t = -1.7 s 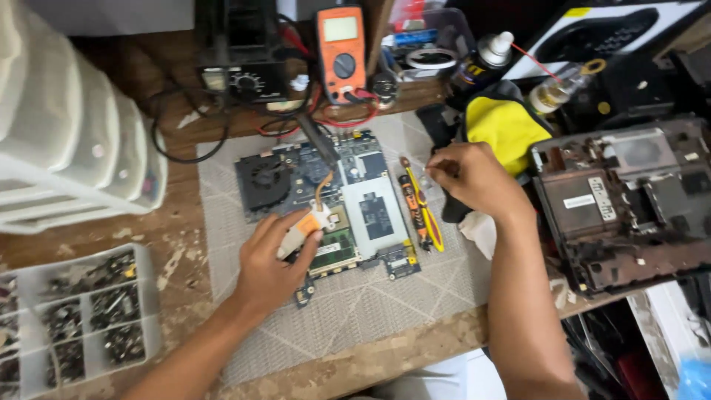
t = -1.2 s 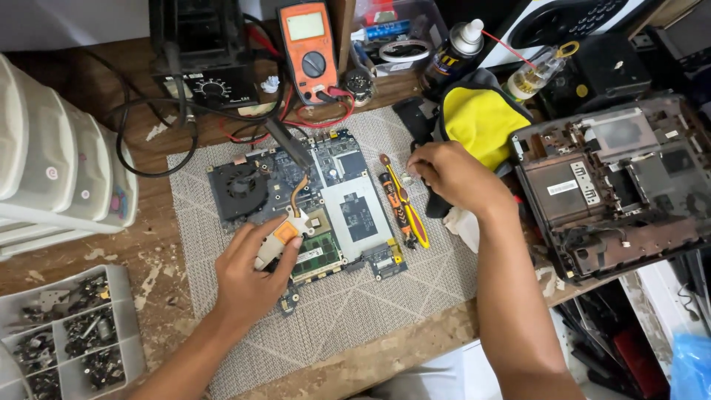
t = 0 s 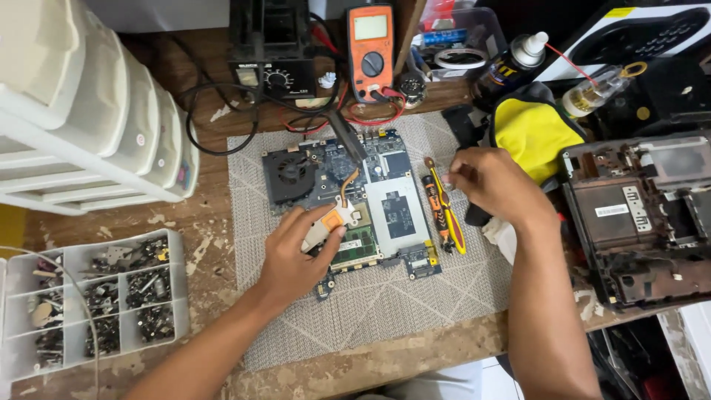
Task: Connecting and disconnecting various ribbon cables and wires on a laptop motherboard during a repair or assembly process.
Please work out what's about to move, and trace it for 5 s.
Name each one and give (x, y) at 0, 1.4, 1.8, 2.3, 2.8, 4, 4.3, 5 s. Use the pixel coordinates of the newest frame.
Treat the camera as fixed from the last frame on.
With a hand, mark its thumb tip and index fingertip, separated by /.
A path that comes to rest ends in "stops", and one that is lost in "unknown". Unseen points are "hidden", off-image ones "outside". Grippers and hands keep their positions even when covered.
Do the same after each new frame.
laptop heatsink with copper heat pipe: (345, 186) (356, 194) (350, 191) (351, 189) (358, 199) (357, 192) (355, 191) (353, 196)
left hand: (343, 228)/(339, 206) (345, 238)/(342, 215) (343, 235)/(341, 211) (345, 231)/(341, 210) (346, 239)/(345, 218) (347, 234)/(345, 212) stops
right hand: (451, 183)/(450, 177) (355, 206)/(351, 210) (410, 175)/(411, 174) (453, 182)/(452, 168) (362, 223)/(341, 197) (454, 187)/(456, 183) (418, 180)/(422, 176) (363, 200)/(359, 222)

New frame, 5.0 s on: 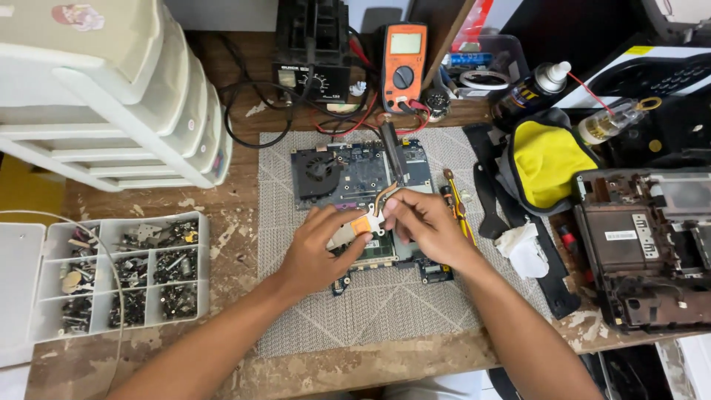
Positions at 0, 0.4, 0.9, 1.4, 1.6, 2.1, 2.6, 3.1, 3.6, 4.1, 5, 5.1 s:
laptop heatsink with copper heat pipe: (380, 197) (379, 194) (379, 196) (384, 199) (381, 197) (380, 193) (384, 195) (381, 196) (381, 191) (377, 191) (365, 181) (367, 182)
yellow toothbrush: (460, 209) (460, 209) (460, 209) (460, 209) (460, 209) (460, 209) (460, 209) (460, 209) (460, 209) (465, 213) (409, 211) (409, 206)
left hand: (369, 233)/(371, 212) (367, 232)/(368, 209) (367, 233)/(369, 211) (367, 233)/(369, 217) (366, 232)/(368, 216) (366, 231)/(367, 212) (366, 232)/(367, 216) (370, 234)/(368, 215) (368, 231)/(368, 210) (366, 231)/(365, 212) (354, 220)/(351, 196) (357, 221)/(354, 198)
right hand: (389, 202)/(382, 223) (384, 219)/(377, 228) (381, 221)/(378, 218) (396, 200)/(388, 210) (408, 196)/(406, 203) (462, 183)/(465, 174) (377, 215)/(378, 210) (437, 180)/(430, 196) (472, 203)/(477, 197) (459, 208)/(460, 207) (404, 213)/(397, 217) (403, 208)/(398, 213)

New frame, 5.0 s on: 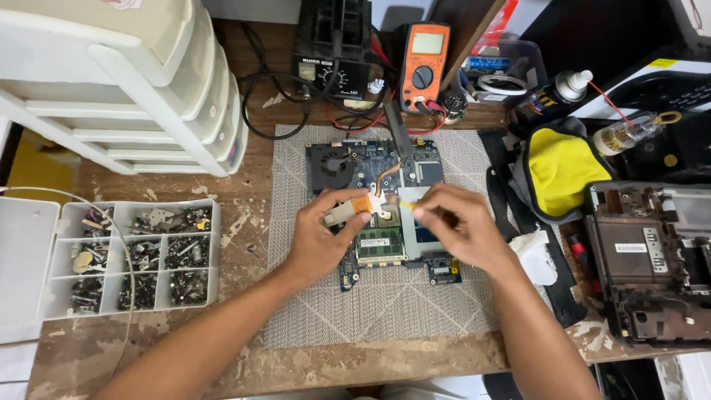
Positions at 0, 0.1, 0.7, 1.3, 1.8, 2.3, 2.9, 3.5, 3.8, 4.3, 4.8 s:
laptop heatsink with copper heat pipe: (381, 178) (384, 179) (390, 186) (384, 181) (387, 184) (383, 177) (386, 179) (388, 180) (395, 190) stops
yellow toothbrush: (428, 210) (427, 205) (422, 217) (428, 200) (426, 215) (411, 217) (390, 223) (391, 223) (406, 216) (404, 221) (402, 222)
left hand: (368, 217)/(366, 192) (371, 217)/(369, 195) (372, 221)/(374, 201) (370, 215)/(368, 195) (371, 218)/(370, 195) (371, 213)/(371, 188) (365, 221)/(366, 169) (364, 223)/(364, 172) (364, 227)/(369, 170) (364, 233)/(369, 181) (366, 234)/(371, 181)
right hand: (418, 212)/(411, 216) (417, 208)/(412, 212) (405, 215)/(403, 221) (413, 200)/(414, 211) (406, 210)/(408, 221) (398, 215)/(396, 221) (388, 222)/(383, 225) (388, 222)/(381, 225) (404, 215)/(395, 219) (392, 219)/(385, 225) (393, 220)/(384, 226)

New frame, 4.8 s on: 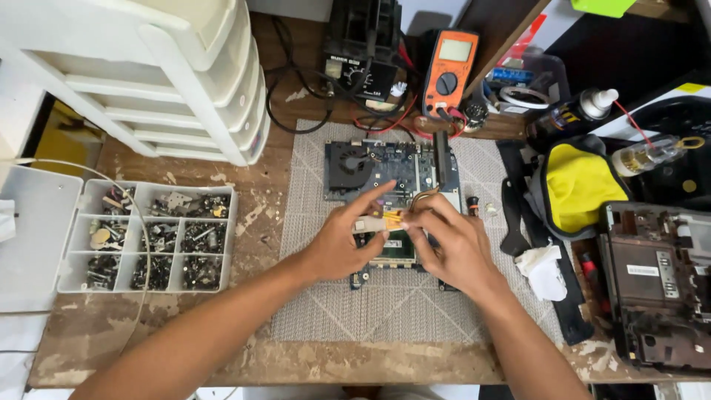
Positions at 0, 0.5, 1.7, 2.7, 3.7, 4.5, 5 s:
laptop heatsink with copper heat pipe: (418, 197) (418, 192) (415, 175) (415, 178) (426, 211) (421, 212) (428, 213)
yellow toothbrush: (423, 226) (433, 215) (449, 203) (463, 201) (518, 187) (508, 191) (519, 190)
left hand: (381, 235)/(391, 183) (384, 229)/(393, 173) (383, 222)/(384, 193) (380, 218)/(385, 198) (394, 230)/(399, 220) (388, 252)/(401, 250) (382, 256)/(399, 259)
right hand: (412, 224)/(403, 229) (425, 210)/(420, 216) (442, 203)/(440, 214) (448, 202)/(450, 211) (474, 202)/(478, 184) (459, 202)/(466, 180) (465, 199)/(479, 176)

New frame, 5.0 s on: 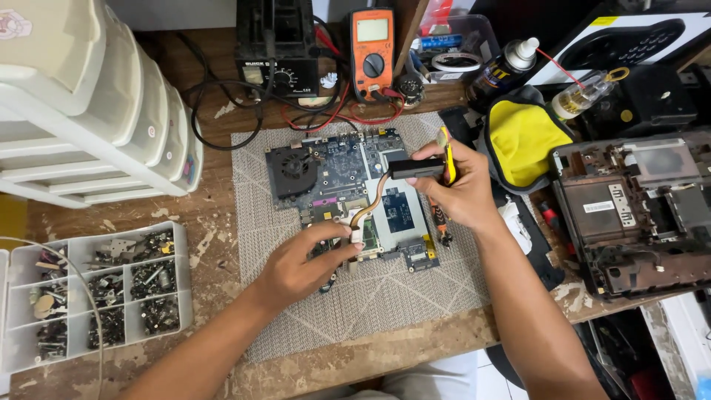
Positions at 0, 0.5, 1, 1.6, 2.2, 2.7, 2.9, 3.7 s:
laptop heatsink with copper heat pipe: (375, 200) (364, 194) (367, 194) (368, 189) (338, 189) (297, 184) (293, 185) (299, 189)
yellow toothbrush: (449, 160) (440, 160) (440, 157) (448, 154) (442, 151) (447, 146) (448, 144) (433, 151)
left hand: (342, 252)/(358, 252) (339, 236)/(348, 239) (339, 237)/(352, 242) (328, 231)/(332, 186) (346, 239)/(336, 203) (326, 212)/(293, 198) (318, 202)/(292, 196) (322, 209)/(305, 199)
right hand: (407, 178)/(415, 152) (406, 179)/(405, 155) (410, 179)/(410, 161) (414, 172)/(416, 155) (413, 154)/(415, 126) (442, 145)/(435, 132) (441, 146)/(439, 132) (369, 200)/(368, 174)

